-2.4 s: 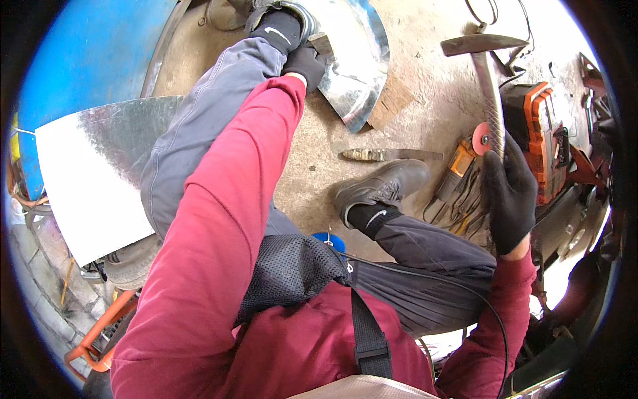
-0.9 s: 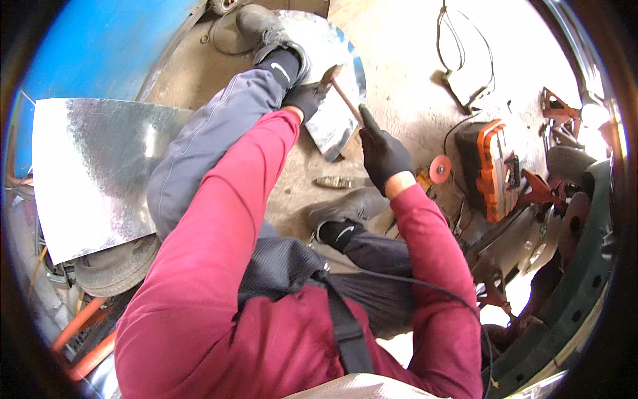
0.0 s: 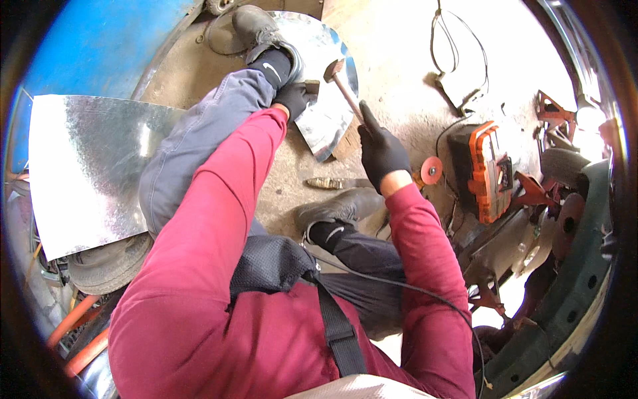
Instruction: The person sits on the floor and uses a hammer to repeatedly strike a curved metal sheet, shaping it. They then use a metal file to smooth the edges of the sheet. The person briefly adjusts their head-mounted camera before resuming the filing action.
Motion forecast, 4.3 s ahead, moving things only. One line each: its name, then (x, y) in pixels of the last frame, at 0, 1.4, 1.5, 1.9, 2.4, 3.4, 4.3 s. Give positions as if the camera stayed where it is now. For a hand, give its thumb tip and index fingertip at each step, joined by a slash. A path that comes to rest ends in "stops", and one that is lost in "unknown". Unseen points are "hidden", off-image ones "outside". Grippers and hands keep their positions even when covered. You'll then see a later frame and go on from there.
hammer with metal handle: (346, 92) (350, 109) (354, 107) (370, 58) (363, 80) (410, 72) (428, 65)
flat metal file: (311, 88) (308, 92) (308, 89) (314, 88) (316, 89) (325, 73) (331, 88)
left hand: (317, 98)/(311, 92) (316, 101)/(311, 94) (317, 100)/(309, 92) (323, 98)/(313, 95) (323, 102)/(318, 99) (332, 84)/(322, 83) (335, 98)/(330, 91)
right hand: (362, 136)/(361, 108) (363, 145)/(365, 119) (368, 145)/(372, 119) (382, 119)/(393, 89) (374, 126)/(381, 97) (412, 129)/(426, 101) (401, 122)/(417, 94)

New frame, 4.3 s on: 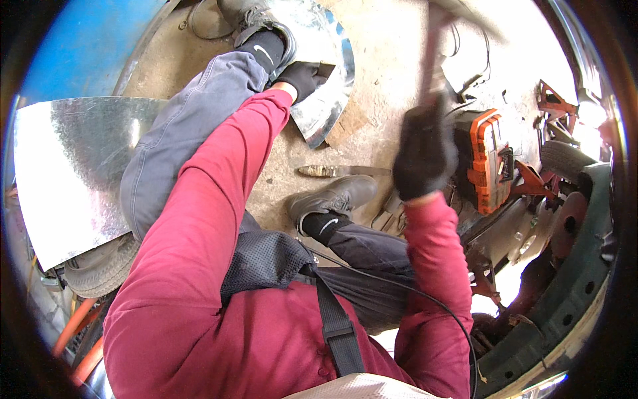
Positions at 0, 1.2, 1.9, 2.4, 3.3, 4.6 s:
hammer with metal handle: (433, 48) (390, 72) (397, 78) (392, 87) (470, 180) (403, 75)
flat metal file: (323, 70) (319, 71) (323, 69) (340, 65) (235, 3) (302, 65)
left hand: (327, 80)/(322, 73) (331, 84)/(318, 80) (329, 80)/(322, 76) (338, 77)/(330, 71) (245, 9)/(250, 1) (306, 71)/(303, 67)
right hand: (401, 109)/(419, 80) (397, 117)/(407, 92) (402, 119)/(413, 97) (405, 132)/(415, 104) (456, 210)/(474, 184) (402, 121)/(408, 104)

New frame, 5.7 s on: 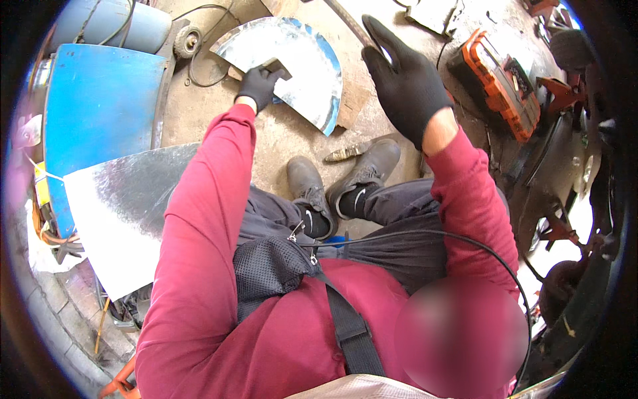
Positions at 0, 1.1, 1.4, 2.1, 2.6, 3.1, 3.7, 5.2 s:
hammer with metal handle: (349, 22) (347, 49) (323, 56) (309, 57) (310, 50) (318, 51) (327, 46) (414, 38)
flat metal file: (278, 70) (295, 70) (292, 72) (295, 73) (298, 68) (299, 72) (316, 69) (255, 91)
left hand: (282, 72)/(272, 73) (301, 73)/(294, 71) (299, 75)/(294, 72) (304, 75)/(299, 72) (304, 73)/(302, 71) (304, 73)/(302, 70) (320, 73)/(320, 70) (264, 76)/(262, 77)
right hand: (367, 51)/(369, 22) (370, 81)/(368, 55) (354, 88)/(344, 63) (347, 81)/(331, 56) (349, 81)/(332, 55) (356, 81)/(342, 53) (359, 81)/(348, 54) (429, 79)/(434, 48)

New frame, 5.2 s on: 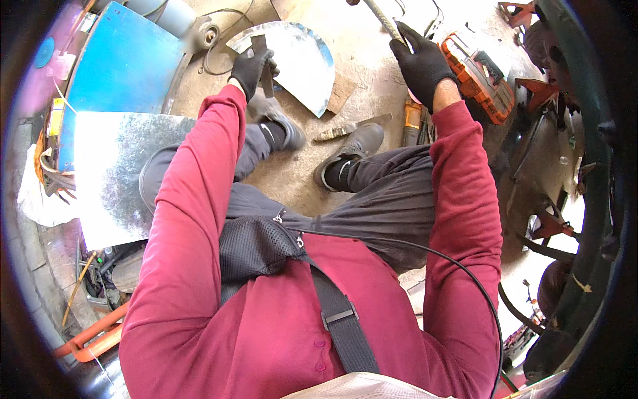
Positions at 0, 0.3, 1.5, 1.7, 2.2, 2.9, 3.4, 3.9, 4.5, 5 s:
hammer with metal handle: (381, 17) (381, 24) (347, 38) (343, 40) (357, 45) (361, 47) (336, 42) (346, 5) (347, 22) (350, 10)
flat metal file: (263, 65) (278, 101) (264, 104) (267, 105) (301, 56) (307, 63) (316, 63) stops
left hand: (272, 53)/(271, 55) (284, 87)/(281, 91) (274, 93)/(271, 96) (274, 92)/(268, 95) (305, 55)/(303, 56) (311, 67)/(311, 65) (317, 68)/(318, 65) stops
right hand: (392, 42)/(398, 26) (391, 48)/(397, 36) (366, 60)/(371, 51) (361, 60)/(364, 49) (373, 66)/(376, 56) (378, 69)/(382, 60) (356, 66)/(356, 51) (345, 43)/(346, 21) (350, 56)/(351, 34) (349, 48)/(352, 23)

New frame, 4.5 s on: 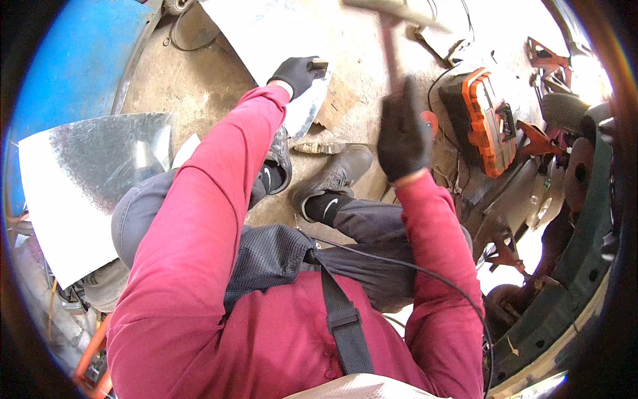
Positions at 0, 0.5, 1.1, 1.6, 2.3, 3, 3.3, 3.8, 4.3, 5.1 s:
hammer with metal handle: (391, 50) (406, 40) (407, 42) (357, 83) (365, 97) (359, 102) (383, 65) (360, 99) (383, 120) (369, 126)
flat metal file: (318, 66) (315, 65) (315, 66) (326, 66) (306, 78) (326, 83) (316, 82) (325, 83) (246, 57) (215, 51)
left hand: (318, 71)/(318, 67) (318, 69)/(317, 65) (321, 70)/(320, 66) (327, 69)/(329, 65) (309, 84)/(309, 79) (322, 86)/(326, 84) (318, 87)/(319, 82) (316, 87)/(324, 85) (248, 54)/(240, 59) (156, 19)/(184, 2)
right hand: (378, 101)/(390, 71) (383, 94)/(401, 60) (396, 85)/(420, 46) (367, 112)/(371, 86) (378, 132)/(382, 108) (377, 131)/(384, 105) (392, 115)/(403, 83) (372, 134)/(377, 108) (381, 147)/(384, 127) (316, 137)/(330, 110)

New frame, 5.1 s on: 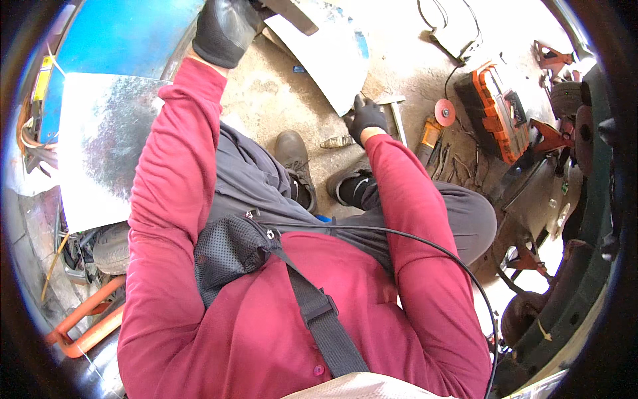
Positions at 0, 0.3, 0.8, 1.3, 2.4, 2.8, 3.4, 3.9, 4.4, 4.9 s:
flat metal file: (284, 10) (248, 38) (258, 28) (251, 20) (262, 40) (263, 41) (268, 39) (288, 36) (281, 47) (284, 71)
half-round metal sheet with blue edge: (325, 48) (321, 45) (327, 36) (339, 30) (317, 74) (317, 81) (319, 76) (357, 73) (359, 72) (359, 68)
left hand: outside (244, 25)/(253, 22) (256, 17)/(269, 14) (246, 6)/(258, 1) (260, 21)/(273, 22) (263, 21)/(275, 25) (270, 17)/(283, 24) (288, 7)/(300, 13) (285, 33)/(292, 35) (299, 59)/(296, 61)
right hand: (347, 119)/(359, 98) (328, 120)/(343, 90) (352, 92)/(352, 74) (409, 45)/(401, 39) (375, 120)/(385, 117) (373, 130)/(380, 132) (364, 103)/(380, 110) (392, 117)/(392, 132) (333, 131)/(335, 140) (441, 95)/(444, 95)

